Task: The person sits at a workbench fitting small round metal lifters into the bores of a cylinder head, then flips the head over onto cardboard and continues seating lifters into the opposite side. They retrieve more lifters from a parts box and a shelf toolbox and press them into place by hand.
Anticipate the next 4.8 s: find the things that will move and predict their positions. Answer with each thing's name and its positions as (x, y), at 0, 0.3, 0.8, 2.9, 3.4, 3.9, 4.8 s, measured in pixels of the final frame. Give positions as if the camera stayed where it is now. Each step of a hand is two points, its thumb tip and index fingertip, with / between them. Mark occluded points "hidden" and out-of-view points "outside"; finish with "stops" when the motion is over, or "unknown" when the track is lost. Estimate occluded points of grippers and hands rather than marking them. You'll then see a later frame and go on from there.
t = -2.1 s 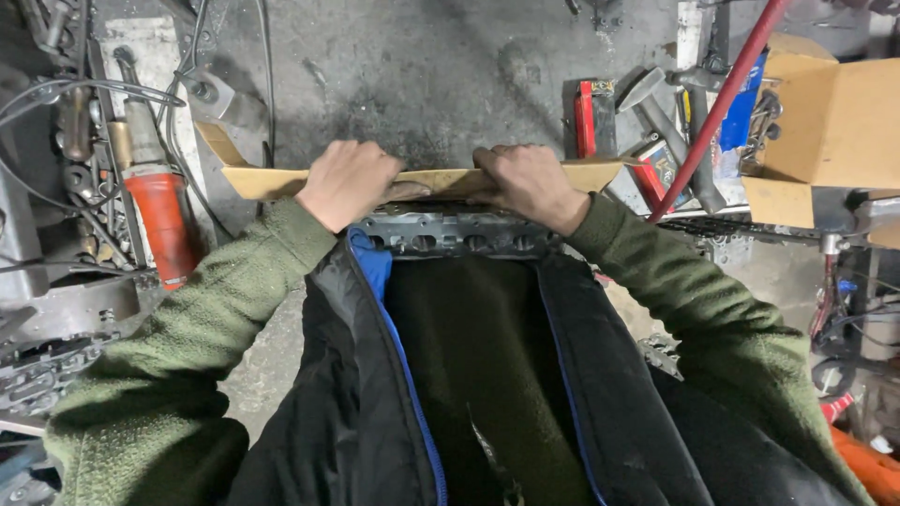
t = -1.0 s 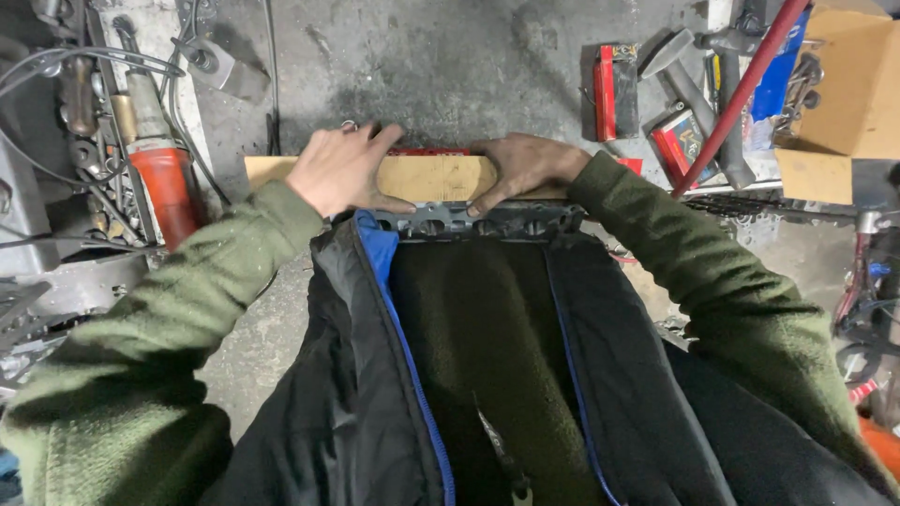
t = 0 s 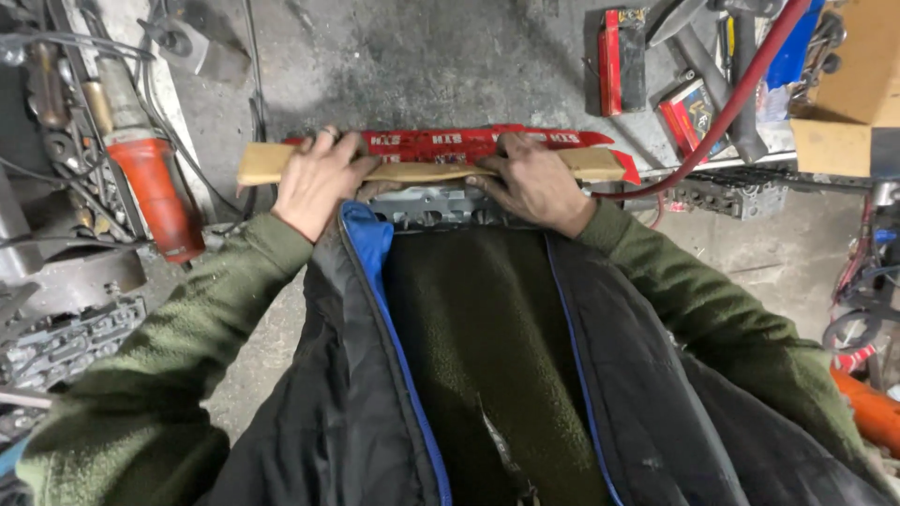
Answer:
red and brown flattened cardboard: (439, 157) (436, 158) (439, 149) (416, 33) stops
left hand: (386, 187)/(377, 156) (382, 222)/(368, 171) (351, 185)/(380, 146) (338, 188)/(312, 101) (501, 419)/(568, 402) outside outside
right hand: (476, 184)/(484, 161) (484, 226)/(494, 158) (507, 230)/(526, 134) (524, 295)/(593, 275) (480, 483)/outside outside outside

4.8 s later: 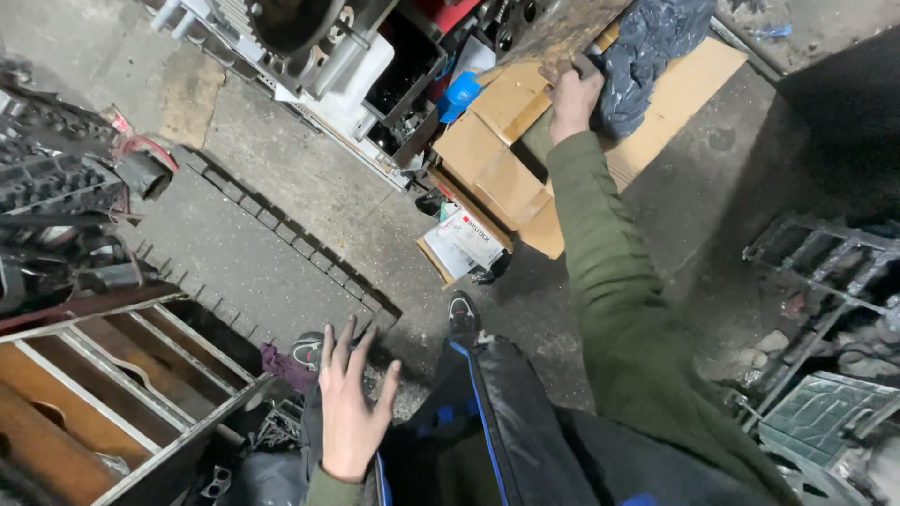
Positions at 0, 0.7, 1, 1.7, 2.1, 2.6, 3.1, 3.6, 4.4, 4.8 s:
blue flattened camshaft carton: (541, 49) (579, 349) (543, 395) (97, 437) outside outside outside outside outside outside
left hand: (396, 366)/(370, 332) (461, 380)/(377, 326) (400, 386)/(369, 359) outside outside outside outside outside outside outside
right hand: (565, 57)/(563, 56) (621, 427)/(601, 410) outside/(515, 496) (224, 472)/(144, 409) (45, 458)/outside outside outside outside outside outside

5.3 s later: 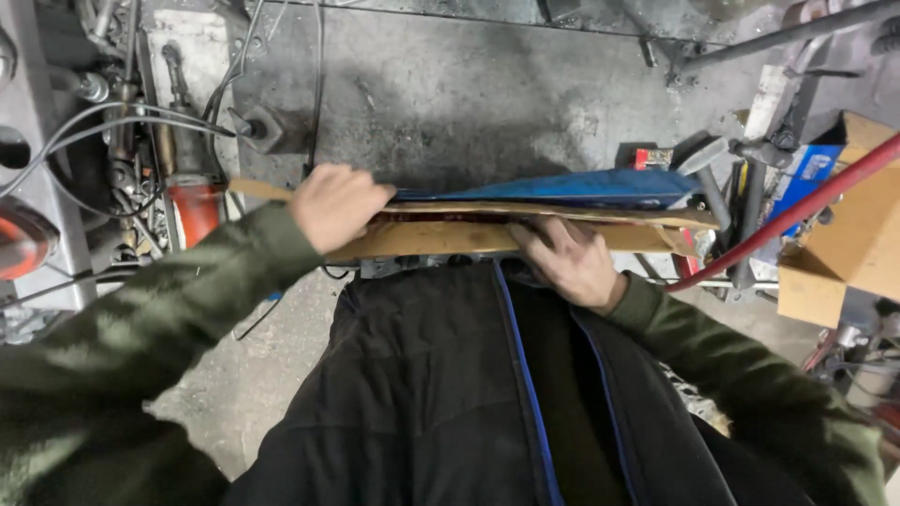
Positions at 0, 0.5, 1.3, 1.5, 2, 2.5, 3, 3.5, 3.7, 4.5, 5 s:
aluminium cylinder head: (443, 261) (443, 261) (443, 261) (443, 261) (443, 261) (479, 310) (480, 297) (481, 283) (479, 287) (483, 296) (502, 338)
red and brown flattened cardboard: (471, 236) (462, 231) (463, 241) (467, 273) (480, 295) (477, 276) (479, 259) (482, 245) (474, 251) (471, 256) (490, 294)
blue flattened camshaft carton: (492, 197) (460, 188) (449, 204) (453, 226) (466, 257) (453, 248) (453, 230) (453, 218) (448, 218) (458, 227) (470, 276)
left hand: (368, 206)/(376, 190) (374, 245)/(397, 206) (394, 285)/(399, 219) (379, 272)/(412, 238) (391, 316)/(427, 285) (391, 305)/(432, 286) (384, 300)/(431, 267) (386, 274)/(431, 247) (382, 273)/(434, 257) (395, 313)/(441, 266) (393, 334)/(458, 297)
right hand: (531, 255)/(514, 225) (519, 255)/(521, 209) (525, 293)/(539, 241) (521, 320)/(536, 260) (572, 335)/(558, 293) (563, 333)/(556, 279) (570, 317)/(554, 264) (554, 330)/(549, 236) (517, 320)/(499, 247) (529, 331)/(511, 270) (563, 365)/(537, 295)

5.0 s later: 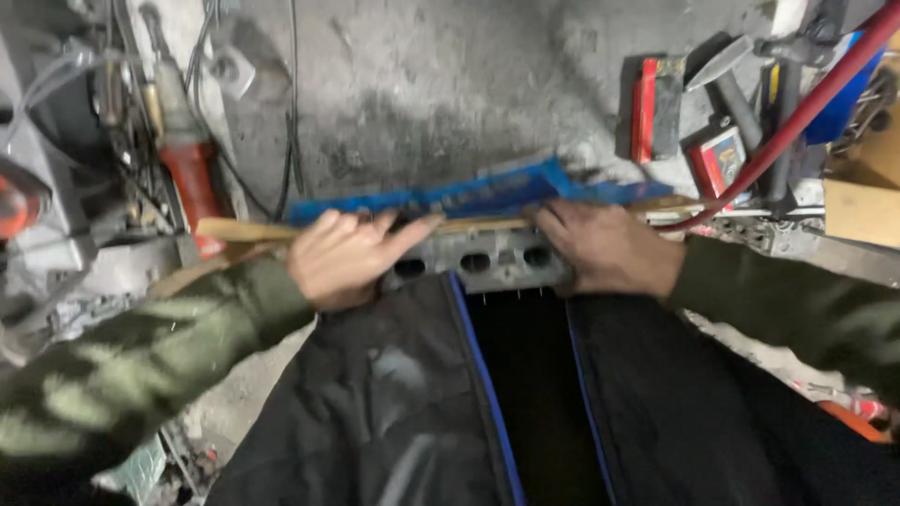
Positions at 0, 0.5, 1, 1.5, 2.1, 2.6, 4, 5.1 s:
aluminium cylinder head: (495, 263) (504, 159) (508, 140) (505, 137) (515, 125) stops
red and brown flattened cardboard: (485, 225) (485, 104) (473, 73) (493, 109) stops
blue flattened camshaft carton: (457, 201) (448, 101) (454, 121) (469, 132) stops
small red parts box: hidden hidden hidden hidden hidden hidden outside (622, 255)
left hand: (373, 260)/(436, 212) (406, 167)/(436, 85) (410, 106)/(400, 78) (389, 77)/(386, 76) (399, 96)/(394, 68) (509, 155)/(492, 107) outside (580, 253)/(566, 226)
right hand: (564, 287)/(528, 208) (561, 165)/(537, 90) (533, 82)/(540, 42) (612, 57)/(611, 76) (610, 78)/(614, 63) (626, 174)/(659, 130) outside (701, 189)/(704, 183)

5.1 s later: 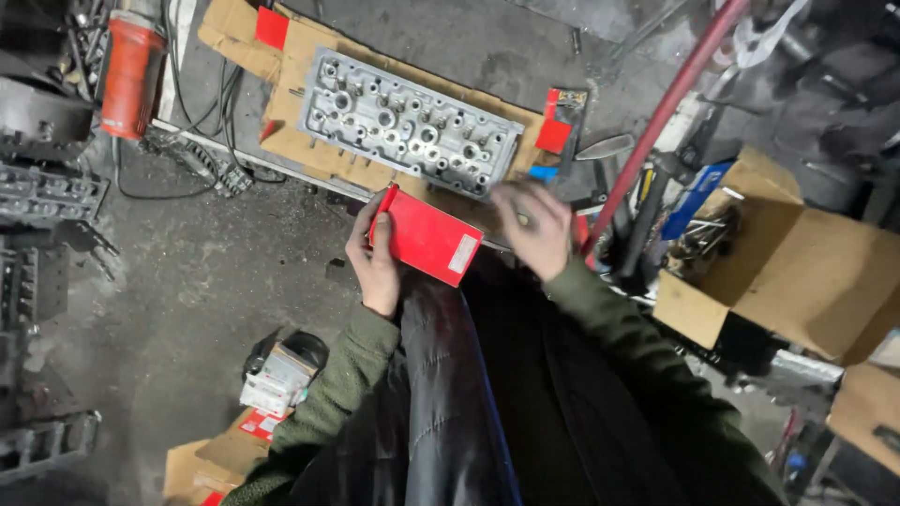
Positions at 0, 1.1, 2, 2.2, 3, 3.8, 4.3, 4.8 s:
small red parts box: (426, 236) (385, 148) (350, 114) (386, 131) (428, 111) hidden hidden hidden
handful of small round metal parts: hidden hidden hidden (396, 182) (389, 194) (405, 163) (414, 181) (400, 185)
left hand: (384, 214)/(387, 193) (334, 98)/(356, 82) (375, 143)/(397, 135) (382, 187)/(404, 150) (392, 185)/(410, 182) (428, 129)/(414, 167) (424, 166)/(417, 187) (413, 189)/(403, 197)
right hand: (501, 201)/(501, 192) (412, 180)/(427, 158) (366, 113)/(394, 62) (403, 127)/(434, 80) (454, 96)/(473, 55) (406, 169)/(413, 146) (450, 186)/(449, 178) (454, 229)/(458, 213)

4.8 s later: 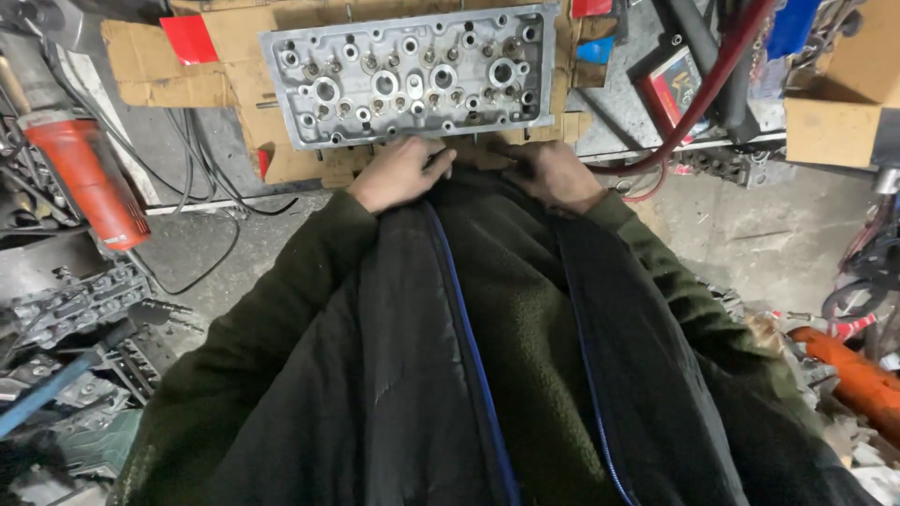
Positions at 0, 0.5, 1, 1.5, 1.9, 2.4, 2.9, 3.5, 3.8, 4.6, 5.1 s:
handful of small round metal parts: (437, 159) (445, 107) (445, 105) (452, 119) (435, 134) (439, 130) (424, 116) (422, 96) (403, 83) (406, 79) (396, 84)
left hand: (455, 157)/(445, 168) (478, 124)/(465, 128) (458, 134)/(471, 112) (476, 115)/(477, 103) (454, 119)/(464, 104) (449, 120)/(463, 122) (455, 106)/(456, 104) (448, 82)/(452, 78) (414, 78)/(427, 74) (414, 77)/(417, 57) (402, 65)/(408, 70)
right hand: (514, 174)/(507, 152) (515, 179)/(500, 163) (512, 129)/(507, 114) (496, 123)/(499, 108) (492, 135)/(488, 110) (494, 77)/(496, 68) (491, 82)/(501, 46) (458, 85)/(462, 68) (458, 50)/(461, 53) (419, 121)/(414, 96) (411, 122)/(403, 97)

